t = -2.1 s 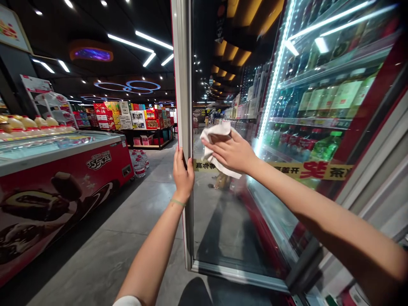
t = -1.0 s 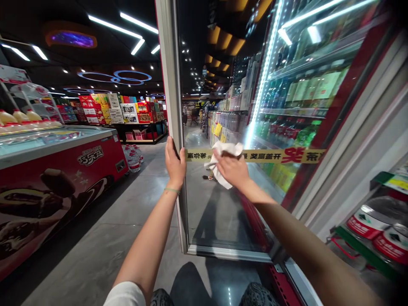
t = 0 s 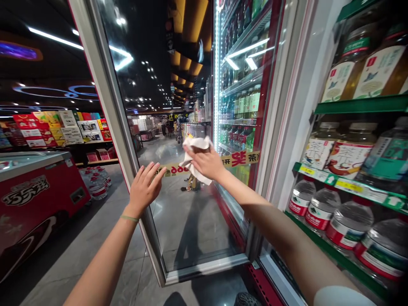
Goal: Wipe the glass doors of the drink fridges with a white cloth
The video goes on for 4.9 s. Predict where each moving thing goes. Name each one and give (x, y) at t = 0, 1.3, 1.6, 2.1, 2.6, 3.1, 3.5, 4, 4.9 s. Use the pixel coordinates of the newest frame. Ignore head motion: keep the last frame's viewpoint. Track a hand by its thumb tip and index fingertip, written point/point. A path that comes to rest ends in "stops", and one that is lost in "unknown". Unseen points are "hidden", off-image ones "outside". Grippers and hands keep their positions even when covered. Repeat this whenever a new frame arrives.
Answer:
white cloth: (198, 158) (228, 190) (209, 197) (186, 214) (166, 219) (162, 210) (187, 201) (222, 207) (249, 197)
red-framed glass fridge door with yellow sticker strip: (188, 132) (191, 143) (190, 146) (194, 150) (186, 153) (184, 154) (188, 151) stops
left hand: (159, 180)/(165, 170) (163, 192)/(167, 176) (158, 191)/(165, 178) (147, 194)/(156, 185) (132, 206)/(136, 198) (134, 215)/(127, 202) (140, 222)/(131, 209) (163, 225)/(158, 211) (166, 233)/(166, 222)
right hand: (193, 161)/(185, 147) (221, 189)/(220, 178) (205, 197)/(204, 182) (184, 217)/(173, 208) (164, 226)/(149, 224) (156, 222)/(148, 209) (178, 210)/(176, 196) (214, 205)/(220, 194) (243, 199)/(246, 189)

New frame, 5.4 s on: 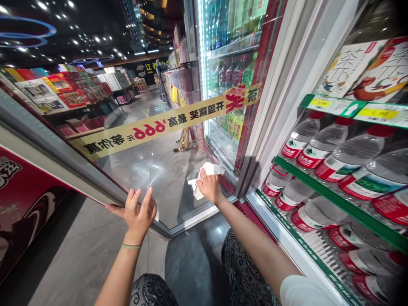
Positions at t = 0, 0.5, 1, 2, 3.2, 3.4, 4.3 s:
white cloth: (205, 178) (189, 185) (170, 198) (171, 205) (185, 188) (207, 177) (235, 183)
red-framed glass fridge door with yellow sticker strip: (163, 98) (166, 102) (171, 109) (177, 119) (170, 125) (174, 122) (184, 128)
left hand: (151, 199)/(150, 192) (145, 198)/(146, 192) (140, 208)/(129, 204) (145, 199)/(145, 200) (161, 199)/(153, 196) (168, 197)/(161, 190) (179, 196)/(157, 184)
right hand: (200, 177)/(202, 166) (182, 187)/(183, 175) (168, 202)/(154, 200) (175, 208)/(164, 209) (184, 192)/(178, 184) (196, 181)/(202, 171) (230, 181)/(239, 176)

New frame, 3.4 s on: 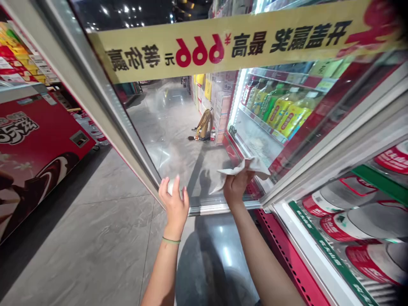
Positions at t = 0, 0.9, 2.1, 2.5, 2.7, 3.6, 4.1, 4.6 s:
white cloth: (241, 173) (272, 188) hidden hidden (254, 187) (207, 204) (191, 198) (184, 205)
red-framed glass fridge door with yellow sticker strip: (214, 85) (224, 98) (222, 114) (218, 117) (215, 115) (206, 119) (208, 123) (207, 125)
left hand: (186, 188)/(179, 178) (200, 190)/(175, 169) (198, 190)/(182, 173) (195, 188)/(178, 169) (193, 187)/(178, 169) (185, 188)/(180, 175) (161, 190)/(154, 184) (161, 192)/(158, 193)
right hand: (222, 176)/(237, 163) (265, 184)/(278, 179) unknown

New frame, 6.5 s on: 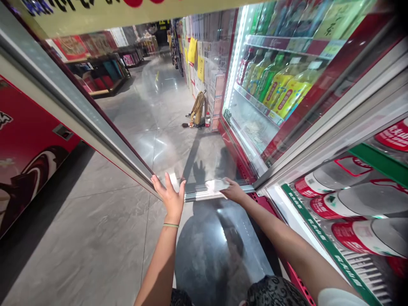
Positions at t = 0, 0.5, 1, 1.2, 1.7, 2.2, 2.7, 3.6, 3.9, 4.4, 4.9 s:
white cloth: hidden (216, 175) (213, 180) (211, 162) (215, 169) (233, 161) (200, 163) (98, 135) (164, 87) (318, 39) (328, 72)
red-framed glass fridge door with yellow sticker strip: (191, 85) (197, 65) (200, 51) (203, 53) (198, 56) (197, 49) outside hidden hidden hidden hidden
left hand: (183, 182)/(167, 172) (183, 184)/(166, 175) (183, 184)/(167, 175) (184, 183)/(166, 174) (187, 182)/(170, 173) (181, 181)/(168, 169) (126, 191)/(126, 177) (21, 169)/outside (23, 157)/outside unknown

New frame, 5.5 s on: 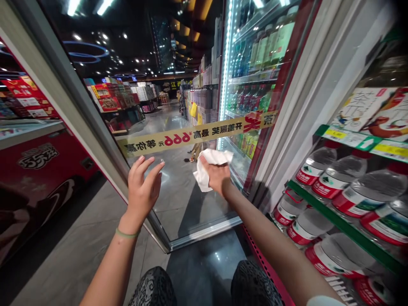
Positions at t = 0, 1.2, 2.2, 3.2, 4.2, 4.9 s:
white cloth: (211, 167) (168, 179) outside outside hidden hidden
red-framed glass fridge door with yellow sticker strip: (185, 110) (191, 102) hidden hidden hidden hidden
left hand: (160, 176)/(164, 165) (116, 152)/(100, 140) unknown
right hand: (202, 176)/(197, 161) (168, 184)/(153, 177) outside outside unknown

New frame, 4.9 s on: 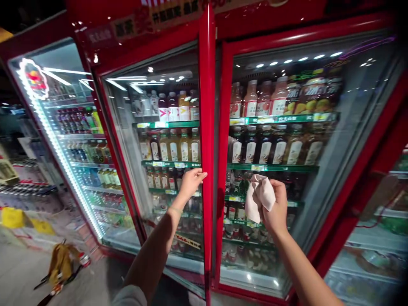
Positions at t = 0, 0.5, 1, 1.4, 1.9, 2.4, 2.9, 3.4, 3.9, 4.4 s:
white cloth: (259, 196) (204, 146) (162, 107) (131, 101) (117, 102) (114, 89) (131, 85) (147, 84) (171, 86) (187, 89)
red-framed glass fridge door with yellow sticker strip: (163, 174) (173, 170) (165, 157) stops
left hand: (208, 173)/(205, 175) (206, 160)/(206, 160) (132, 134)/(132, 127) (125, 125)/(119, 116) (115, 127)/(114, 124) (113, 128)/(110, 123) (120, 128)/(118, 123) (133, 120)/(131, 113) (149, 118)/(146, 109) (161, 119)/(160, 110)

